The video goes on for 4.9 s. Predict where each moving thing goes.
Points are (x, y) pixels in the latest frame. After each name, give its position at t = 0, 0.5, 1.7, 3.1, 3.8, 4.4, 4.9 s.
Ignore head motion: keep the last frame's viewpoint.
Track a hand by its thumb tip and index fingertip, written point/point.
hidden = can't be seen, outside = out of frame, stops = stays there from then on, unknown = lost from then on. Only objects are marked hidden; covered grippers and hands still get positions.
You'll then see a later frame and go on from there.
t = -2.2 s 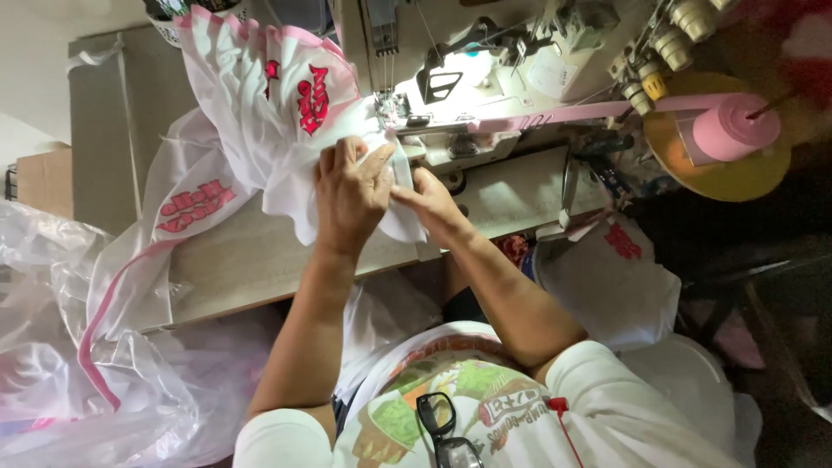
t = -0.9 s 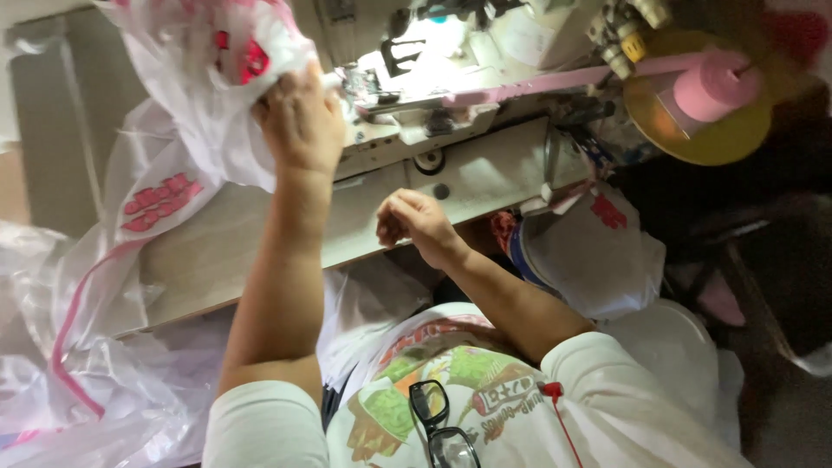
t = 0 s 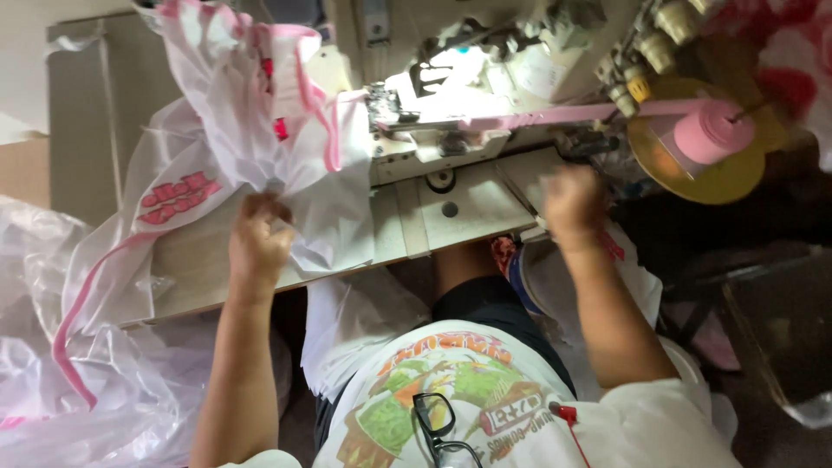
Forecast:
white garment with pink trim: (283, 130) (302, 129) (337, 191) (350, 208) stops
black thread snips: hidden hidden (377, 286) (396, 277) (399, 273) stops
left hand: (286, 231)/(288, 224) (392, 275)/(405, 254) (337, 291)/(352, 271) (340, 299)/(350, 297) (387, 280)/(390, 274) (385, 276)/(382, 279) (387, 274)/(378, 283)
right hand: (549, 177)/(556, 182) (588, 187)/(589, 182) (376, 273)/(359, 287) (396, 277)/(388, 280) (393, 276)/(390, 276) stops

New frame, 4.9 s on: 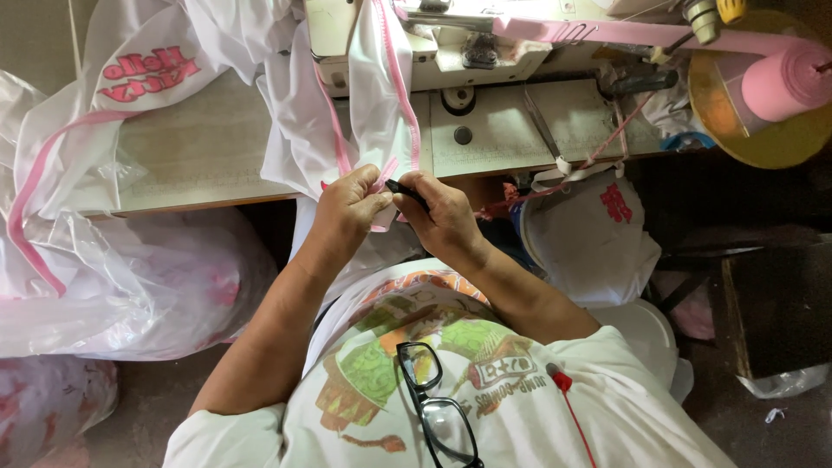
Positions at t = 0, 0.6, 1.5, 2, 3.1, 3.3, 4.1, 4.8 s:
black thread snips: (406, 192) (407, 193) (405, 191) (405, 199) (404, 195) (403, 199) (407, 202) (442, 225)
left hand: (387, 196)/(375, 204) (386, 196)/(376, 205) (383, 206)/(374, 211) (385, 201)/(381, 203) (380, 208)/(386, 200) (377, 206)/(380, 201) (382, 210)/(386, 203) (391, 227)/(379, 231)
right hand: (394, 195)/(392, 192) (396, 195)/(396, 194) (396, 193)/(393, 195) (396, 203)/(394, 200) (395, 197)/(390, 196) (392, 203)/(389, 197) (395, 202)/(399, 204) (414, 240)/(429, 214)

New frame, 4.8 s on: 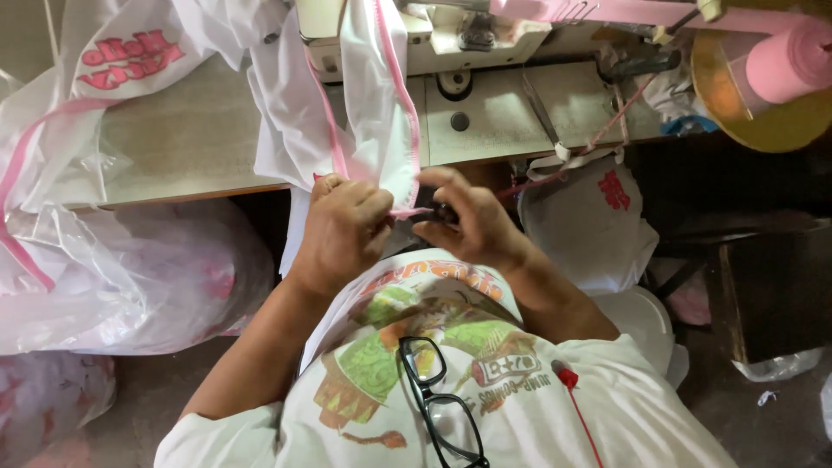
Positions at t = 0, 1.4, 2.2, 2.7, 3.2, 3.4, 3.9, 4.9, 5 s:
black thread snips: (442, 213) (437, 244) (440, 241) (462, 193) (414, 184) (413, 178) (414, 178) (445, 202) (446, 203)
left hand: (390, 216)/(377, 220) (376, 199)/(383, 207) (392, 198)/(395, 209) (401, 215)/(402, 201) (384, 172)/(387, 170) (385, 174)/(385, 171) (391, 180)/(388, 178) (399, 214)/(391, 204) (408, 197)/(403, 190)
right hand: (414, 229)/(428, 202) (416, 233)/(416, 229) (418, 231)/(419, 230) (434, 192)/(433, 198) (406, 186)/(404, 178) (406, 180)/(403, 175) (404, 179)/(399, 175) (422, 189)/(421, 190) (417, 193)/(421, 191)

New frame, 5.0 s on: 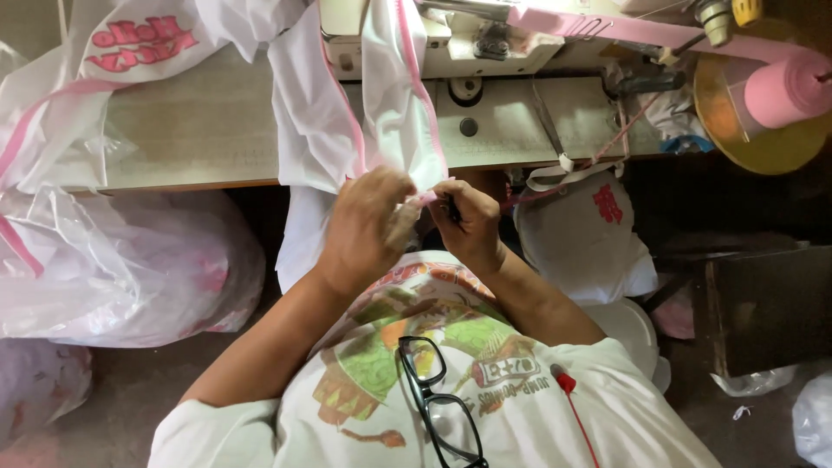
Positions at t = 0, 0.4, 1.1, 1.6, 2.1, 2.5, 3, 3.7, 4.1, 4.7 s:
black thread snips: (451, 208) (451, 210) (444, 214) (447, 213) (462, 178) (424, 184) (424, 183) (454, 189) (449, 209) (455, 207)
left hand: (416, 200)/(410, 193) (391, 180)/(397, 187) (410, 187)/(408, 195) (387, 175)/(383, 174) (394, 180)/(400, 178) (398, 172)/(400, 171) (401, 179)/(399, 177) (398, 189)/(395, 197) (416, 202)/(405, 197) (391, 181)/(400, 192)
right hand: (423, 197)/(427, 195) (427, 198)/(431, 204) (417, 201)/(422, 208) (423, 199)/(426, 208) (453, 179)/(451, 157) (413, 186)/(411, 181) (414, 180)/(412, 177) (432, 194)/(437, 148) (421, 196)/(423, 194) (430, 193)/(432, 201)

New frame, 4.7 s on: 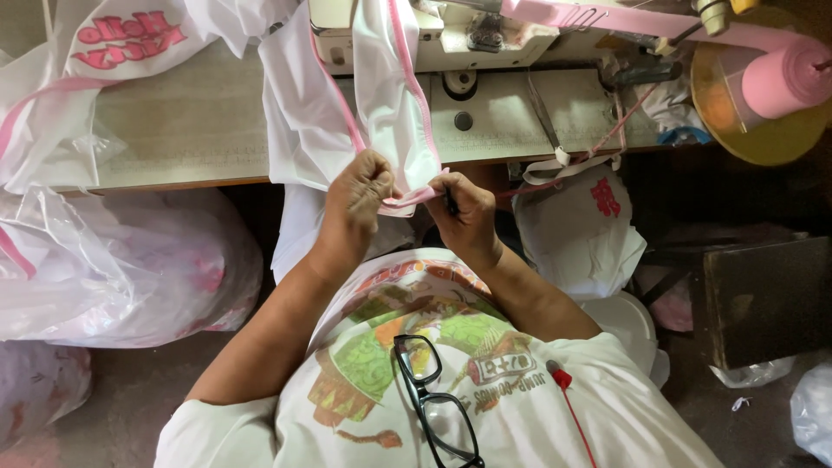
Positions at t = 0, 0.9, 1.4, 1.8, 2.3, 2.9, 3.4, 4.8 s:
black thread snips: (450, 202) (418, 175) (417, 173) (416, 175) (412, 174) (419, 172) (431, 185) (442, 201)
left hand: (385, 175)/(394, 187) (395, 170)/(395, 168) (395, 175)/(394, 173) (392, 174)/(390, 173) (390, 176)/(389, 174) (394, 181)/(390, 180) (392, 189)/(390, 191) (382, 181)/(380, 186)
right hand: (425, 187)/(427, 195) (409, 176)/(406, 169) (408, 174)/(406, 167) (404, 174)/(402, 166) (405, 175)/(400, 167) (408, 170)/(405, 163) (406, 188)/(406, 157) (414, 193)/(420, 202)

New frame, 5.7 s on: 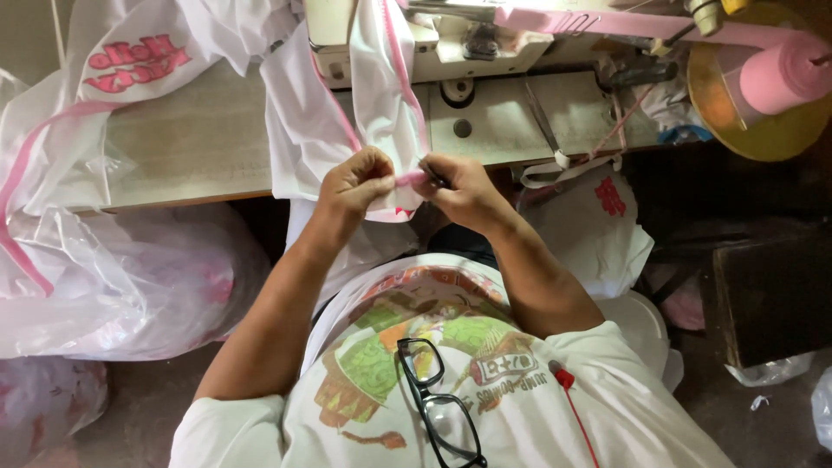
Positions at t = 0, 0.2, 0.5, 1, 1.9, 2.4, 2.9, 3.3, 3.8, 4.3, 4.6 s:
black thread snips: (433, 174) (458, 163) (451, 143) (413, 177) (412, 176) (414, 173) (411, 180) stops
left hand: (395, 182)/(395, 179) (375, 189)/(380, 180) (385, 172)/(391, 171) (382, 171)/(385, 170) (384, 175)/(386, 175) (383, 181)/(385, 180) (378, 171)/(376, 171) (387, 178)/(385, 178) (385, 182)/(386, 180) (381, 187)/(385, 182) (382, 180)/(383, 178)
right hand: (413, 181)/(422, 190) (428, 167)/(432, 174) (431, 150)/(439, 109) (399, 179)/(396, 171) (399, 177)/(394, 170) (402, 171)/(398, 166) (401, 183)/(400, 176) (399, 179)/(394, 171) stops

